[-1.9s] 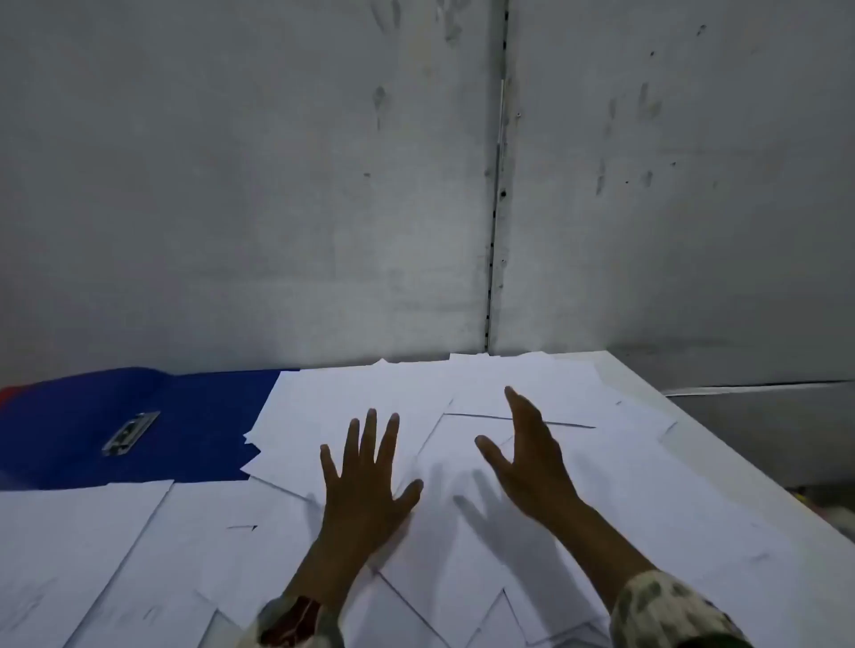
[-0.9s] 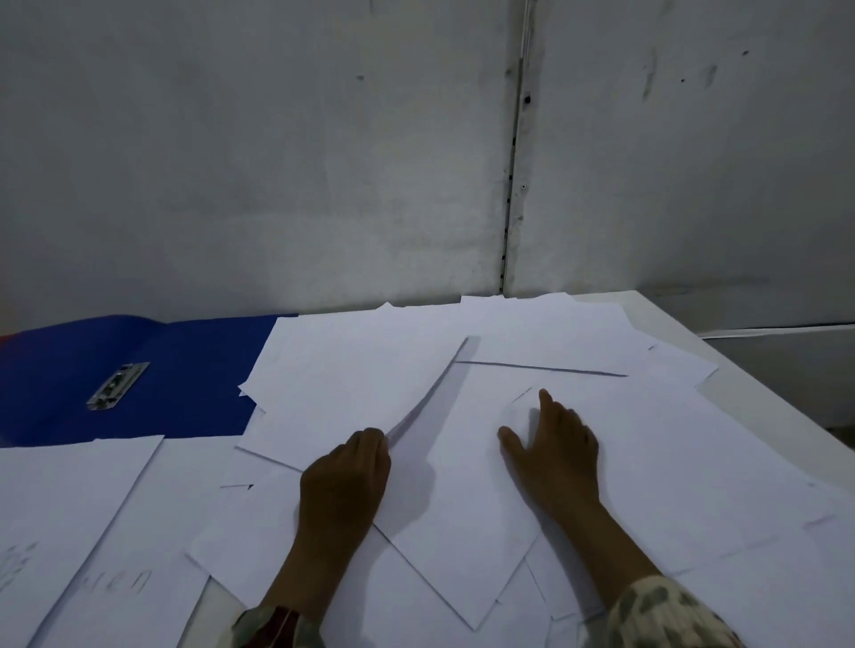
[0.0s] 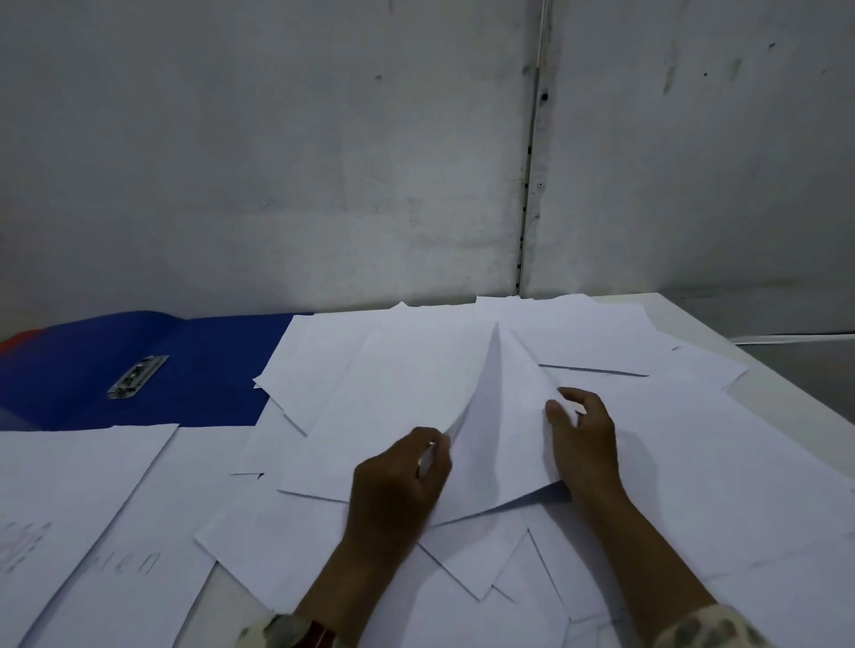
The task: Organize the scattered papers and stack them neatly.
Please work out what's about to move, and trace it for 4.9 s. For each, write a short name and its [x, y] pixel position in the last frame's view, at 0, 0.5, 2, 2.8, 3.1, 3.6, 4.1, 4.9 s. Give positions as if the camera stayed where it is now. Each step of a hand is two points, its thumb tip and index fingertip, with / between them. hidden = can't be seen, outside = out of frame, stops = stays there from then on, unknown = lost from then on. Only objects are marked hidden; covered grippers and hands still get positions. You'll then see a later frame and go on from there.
white paper sheet stack: [387, 401] [423, 427] [435, 437] [423, 498] [416, 499] [424, 449] [458, 456] [465, 460]
white paper sheet: [514, 428] [533, 487] hidden hidden hidden hidden hidden hidden
white paper sheet: [574, 334] [574, 334] [549, 328] [448, 342] [435, 359] [434, 436] hidden hidden
left hand: [443, 439]/[438, 448] [522, 455]/[512, 446] [355, 417]/[333, 405] [363, 412]/[362, 414] [358, 409]/[368, 433] [393, 436]/[370, 408] [383, 431]/[377, 410] [389, 437]/[382, 416]
right hand: [551, 400]/[552, 386] [507, 428]/[509, 419] [586, 373]/[583, 380] [473, 385]/[453, 411] [410, 395]/[402, 390] [475, 413]/[468, 396] [718, 475]/[841, 476] [679, 485]/[774, 425]

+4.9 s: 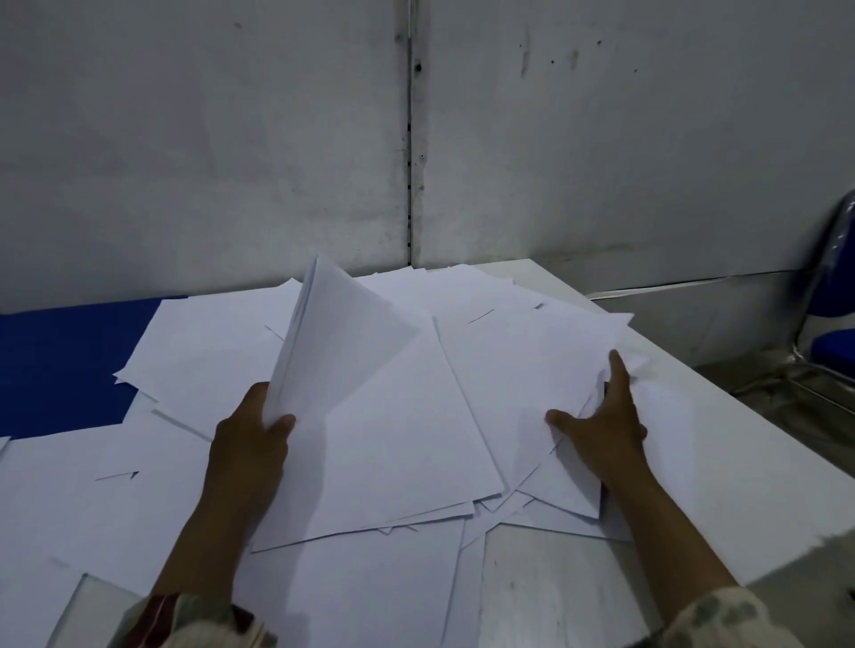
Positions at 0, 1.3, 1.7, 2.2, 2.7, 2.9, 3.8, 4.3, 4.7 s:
white paper sheet stack: [367, 421] [375, 421] [301, 410] [293, 423] [363, 445] [356, 447] [317, 444] [316, 439] [305, 430]
white paper sheet: [528, 387] [512, 370] [563, 334] [427, 447] [369, 444] [362, 446] hidden hidden hidden
white paper sheet: hidden hidden hidden hidden [398, 299] [398, 299] [376, 300] [388, 295] [455, 313]
left hand: [285, 408]/[277, 389] [284, 407]/[272, 388] [195, 409]/[181, 396] [263, 406]/[250, 387] [282, 394]/[264, 392] [286, 406]/[268, 399] [217, 411]/[200, 390] [219, 409]/[200, 389] [201, 406]/[179, 392]
right hand: [546, 409]/[609, 350] [570, 360]/[577, 365] [616, 368]/[638, 369] [495, 360]/[506, 335] [433, 372]/[451, 357] [412, 376]/[424, 353] [385, 330]/[386, 320] [399, 330]/[402, 337] [482, 328]/[502, 316]

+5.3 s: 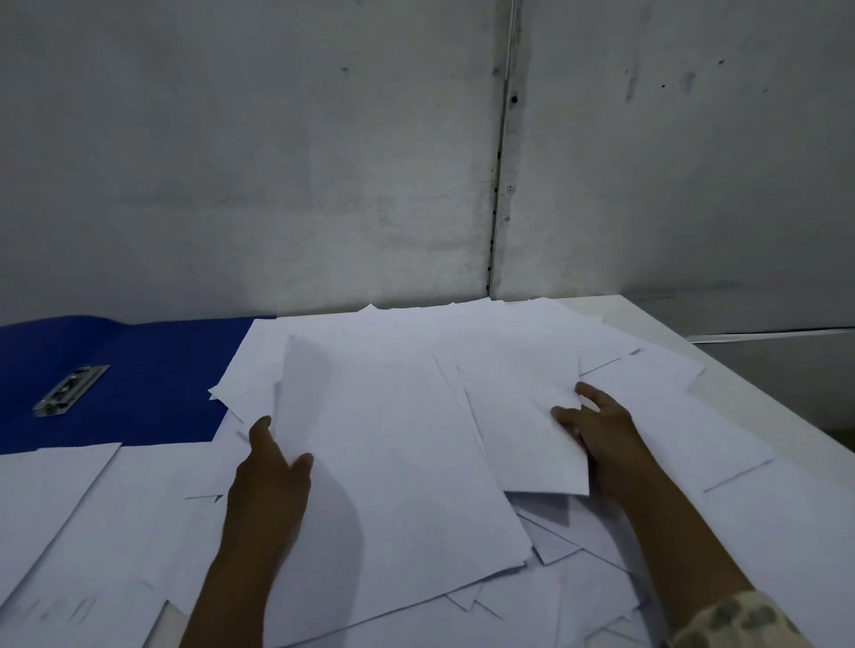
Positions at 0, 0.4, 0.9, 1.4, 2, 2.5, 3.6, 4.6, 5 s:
white paper sheet stack: [387, 481] [357, 469] [354, 477] [354, 503] [396, 478] [429, 446] [535, 430] [564, 404] [546, 432]
white paper sheet: [521, 408] [516, 411] [565, 370] [481, 424] [410, 464] hidden hidden hidden hidden
white paper sheet: hidden hidden hidden hidden hidden hidden [374, 465] [326, 453] [395, 491]
left hand: [306, 455]/[271, 420] [265, 453]/[247, 423] [251, 452]/[234, 421] [318, 446]/[277, 408] [337, 445]/[316, 417] [368, 424]/[341, 402] [346, 445]/[254, 395] [231, 439]/[242, 436] [305, 433]/[306, 459]
right hand: [551, 408]/[570, 381] [585, 426]/[578, 413] [639, 409]/[642, 410] [563, 396]/[566, 378] [471, 425]/[485, 403] [493, 416]/[500, 405] [602, 415]/[603, 400] [627, 405]/[630, 392] [559, 415]/[554, 407]

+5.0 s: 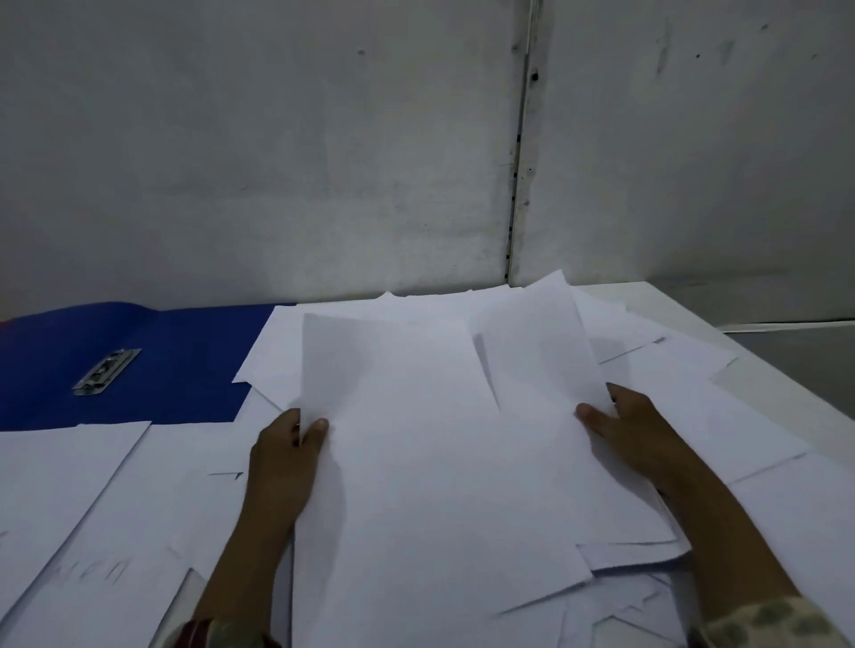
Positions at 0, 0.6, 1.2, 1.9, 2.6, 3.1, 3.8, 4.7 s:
white paper sheet stack: [561, 421] [476, 475] [550, 424] [543, 424] [504, 419] [486, 435] [408, 443] [372, 436]
white paper sheet: [407, 474] [450, 489] hidden hidden hidden hidden hidden hidden
white paper sheet: [274, 354] [274, 354] [342, 348] [445, 361] [576, 402] [554, 418] hidden hidden
white paper sheet: hidden hidden hidden hidden [719, 427] [719, 427] [618, 437] [570, 370]
left hand: [321, 415]/[321, 441] [366, 403]/[350, 383] [367, 417]/[332, 381] [453, 399]/[442, 426] [611, 451]/[601, 466] [392, 400]/[381, 404] [346, 433]/[315, 419] [290, 441]/[263, 424]
right hand: [575, 403]/[570, 395] [518, 427]/[520, 407] [620, 403]/[616, 385] [595, 412]/[583, 405] [570, 407]/[573, 392] [549, 405]/[545, 387] [607, 386]/[633, 373] [656, 376]/[658, 380]

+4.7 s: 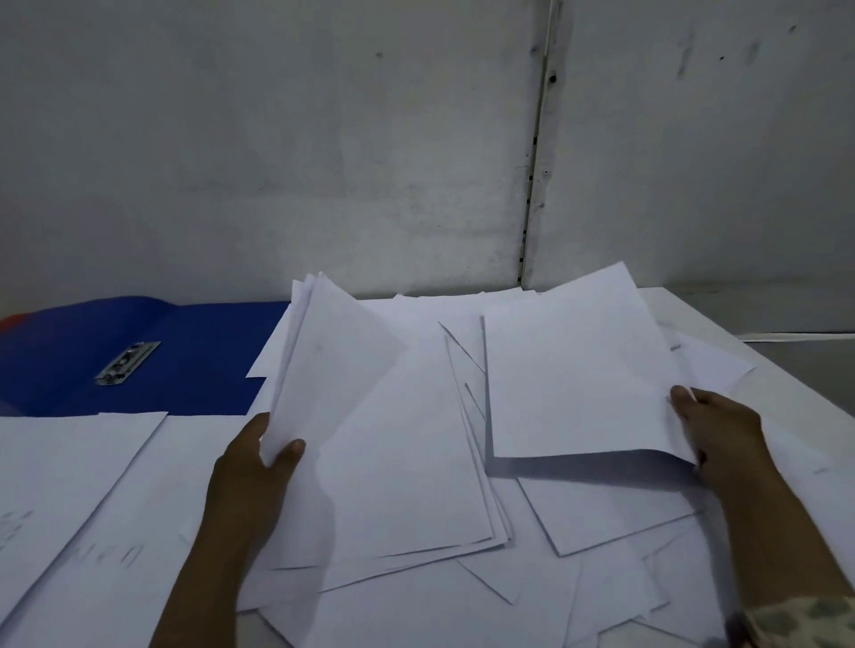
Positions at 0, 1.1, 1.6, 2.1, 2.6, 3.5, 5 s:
white paper sheet stack: [381, 434] [386, 456] [398, 454] [384, 457] [383, 453] [386, 462] [379, 432]
white paper sheet: [581, 374] [388, 444] hidden hidden hidden hidden hidden
white paper sheet: hidden [549, 341] [547, 335] [559, 343] [559, 366] [423, 434] hidden
left hand: [300, 436]/[275, 418] [317, 436]/[303, 432] [314, 439]/[298, 424] [300, 442]/[284, 427] [303, 442]/[286, 427] [301, 434]/[285, 423] [312, 438]/[292, 412]
right hand: [670, 383]/[672, 387] [473, 414]/[485, 422] [493, 389]/[528, 358] [584, 381]/[591, 371] [614, 404]/[616, 384] [521, 442]/[521, 396] [724, 463]/[712, 424]

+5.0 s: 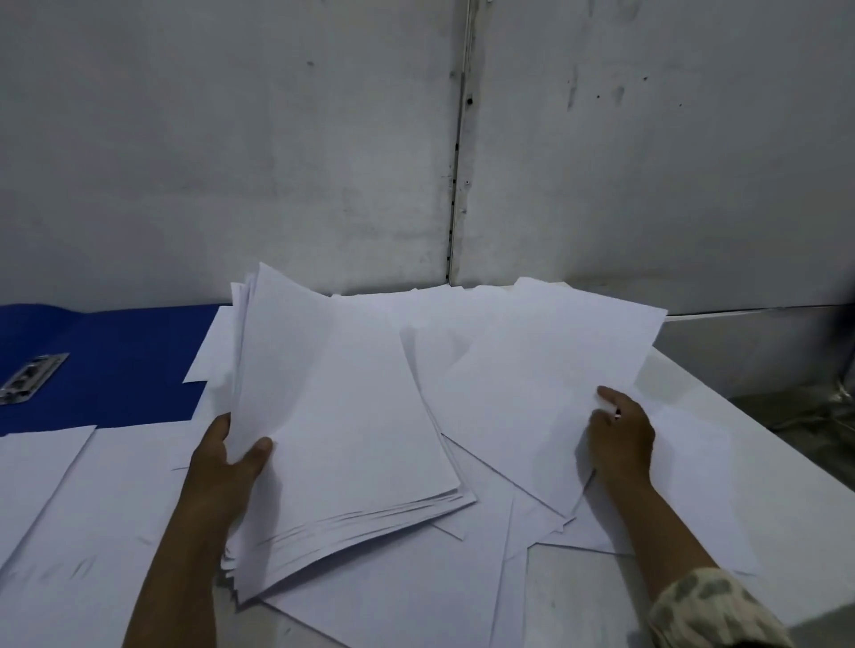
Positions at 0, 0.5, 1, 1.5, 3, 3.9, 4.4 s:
white paper sheet stack: [334, 421] [355, 437] [334, 447] [361, 466] [317, 454] [340, 463] [331, 460]
white paper sheet: [548, 387] [563, 373] [488, 403] [357, 449] hidden hidden hidden
white paper sheet: hidden hidden hidden [539, 410] [531, 353] [379, 458] [342, 456]
left hand: [271, 432]/[245, 410] [286, 444]/[268, 429] [287, 443]/[256, 419] [282, 434]/[243, 410] [225, 449]/[206, 427] [250, 442]/[232, 427] [253, 446]/[234, 429]
right hand: [610, 415]/[601, 387] [625, 415]/[641, 397] [565, 403]/[584, 378] [446, 400]/[453, 389] [553, 401]/[560, 377] [456, 393]/[456, 377] [425, 404]/[431, 380]

